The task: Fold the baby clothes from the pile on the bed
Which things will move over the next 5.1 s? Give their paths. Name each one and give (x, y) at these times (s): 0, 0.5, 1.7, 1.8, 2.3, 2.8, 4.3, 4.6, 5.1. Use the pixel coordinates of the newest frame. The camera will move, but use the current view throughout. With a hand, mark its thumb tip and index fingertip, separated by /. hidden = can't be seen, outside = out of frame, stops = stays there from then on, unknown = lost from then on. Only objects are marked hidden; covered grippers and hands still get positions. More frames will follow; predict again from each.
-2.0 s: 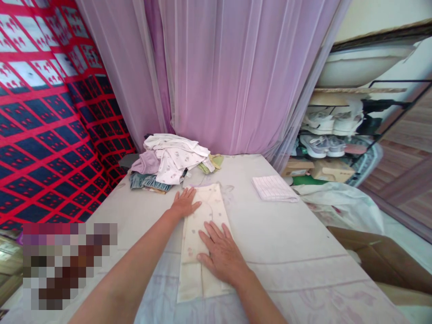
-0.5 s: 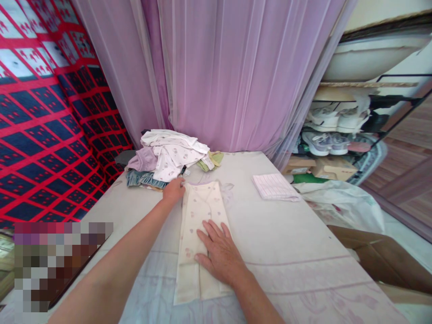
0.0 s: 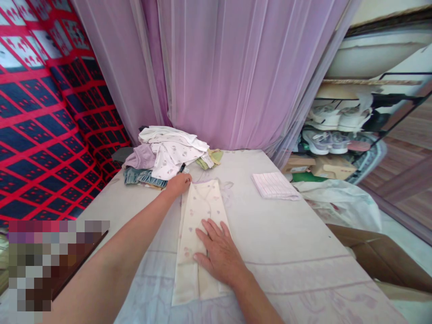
left hand: (188, 183)/(191, 183) (195, 195)/(197, 188) (196, 216)/(200, 204) (197, 215)/(200, 204) (195, 215)/(199, 204) (196, 216)/(199, 203) (202, 227)/(199, 202) (190, 210)/(192, 198) (196, 198)/(196, 187)

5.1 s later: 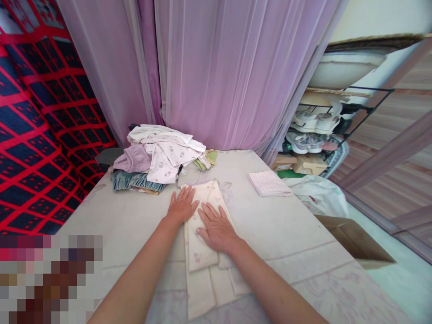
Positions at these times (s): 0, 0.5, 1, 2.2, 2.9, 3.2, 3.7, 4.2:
cream baby shirt with purple collar: (210, 236) (208, 230) (215, 241) (214, 235) (213, 233) (213, 233) (222, 260) (215, 241)
left hand: (198, 200)/(196, 189) (203, 248)/(203, 228) (195, 318)/(200, 300) (199, 291)/(202, 280) (189, 286)/(206, 255) (200, 270)/(209, 244) (220, 313)/(213, 322) (203, 248)/(199, 249)
right hand: (197, 229)/(198, 210) (212, 246)/(208, 227) (252, 303)/(241, 282) (249, 279)/(234, 267) (247, 250)/(240, 250) (247, 247)/(240, 246) (264, 290)/(258, 295) (235, 236)/(228, 220)

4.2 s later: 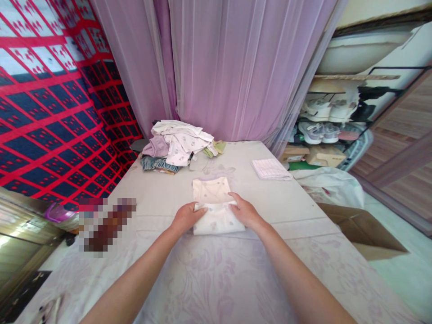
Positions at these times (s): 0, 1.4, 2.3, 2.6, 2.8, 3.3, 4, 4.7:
cream baby shirt with purple collar: (215, 207) (215, 203) (216, 205) (215, 204) (218, 215) (217, 210) (218, 210) (223, 212)
left hand: (205, 209)/(203, 212) (220, 233)/(217, 211) (196, 233)/(205, 211) (197, 227)/(202, 216) (199, 229)/(200, 226) (201, 205)/(192, 195) (205, 205)/(205, 193) (217, 219)/(215, 205)
right hand: (231, 205)/(228, 194) (225, 227)/(220, 211) (240, 229)/(226, 215) (240, 225)/(228, 216) (248, 230)/(237, 230) (232, 194)/(230, 186) (229, 198)/(227, 189) (236, 206)/(231, 197)

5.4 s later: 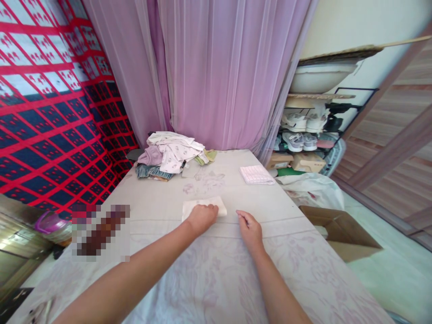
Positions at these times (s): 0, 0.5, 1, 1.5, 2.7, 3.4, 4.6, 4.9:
cream baby shirt with purple collar: (203, 208) (205, 200) (207, 215) (208, 215) (210, 217) (208, 217) (252, 165) (255, 168)
left hand: (213, 214)/(213, 213) (190, 197)/(192, 196) (186, 210)/(184, 207) (190, 208)/(185, 206) (201, 217)/(199, 204) (194, 209)/(191, 207) (244, 163)/(231, 159) (248, 175)/(242, 167)
right hand: (240, 216)/(235, 213) (220, 202)/(222, 195) (227, 206)/(227, 205) (227, 207)/(228, 205) (220, 210)/(219, 200) (225, 216)/(226, 217) (267, 161)/(273, 158) (263, 173)/(269, 167)

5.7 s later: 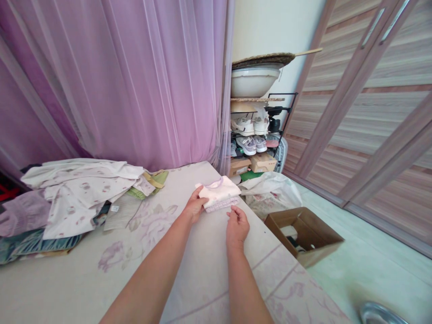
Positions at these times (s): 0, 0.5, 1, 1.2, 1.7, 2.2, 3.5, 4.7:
cream baby shirt with purple collar: (219, 191) (221, 191) (219, 191) (219, 191) (220, 192) (213, 193) (210, 199) (210, 199)
folded lilac striped garment: (221, 204) (221, 204) (221, 204) (221, 204) (222, 205) (214, 206) (213, 212) (213, 212)
left hand: (209, 199)/(203, 185) (213, 197)/(206, 182) (209, 200)/(204, 186) (209, 201)/(204, 187) (210, 196)/(207, 200) (202, 196)/(203, 198) (170, 256)/(171, 237) outside
right hand: (233, 212)/(230, 206) (232, 212)/(230, 206) (232, 211)/(229, 207) (232, 212)/(229, 207) (230, 211)/(234, 205) (230, 211)/(231, 204) (195, 242)/(190, 231) (193, 304)/(188, 288)

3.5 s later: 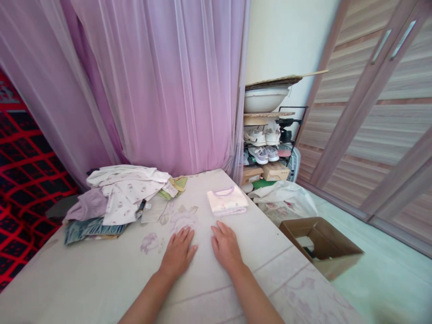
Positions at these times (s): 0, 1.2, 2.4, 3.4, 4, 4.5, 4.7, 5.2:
white and pink patterned baby garment: (126, 195) (126, 195) (126, 195) (126, 195) (127, 190) (115, 238) (141, 259) (158, 251)
left hand: (195, 246)/(194, 232) outside/(165, 298) (147, 278)/(151, 281) (139, 216)/(139, 207) (139, 206)/(139, 197) (130, 279)/(143, 301) (156, 307)/(164, 320) (125, 252)/(128, 251)
right hand: (215, 237)/(211, 228) (218, 285)/(212, 273) (197, 269)/(195, 263) (196, 270)/(190, 266) (194, 271)/(189, 268) (199, 265)/(196, 260) (199, 266)/(197, 260) (194, 270)/(190, 266)

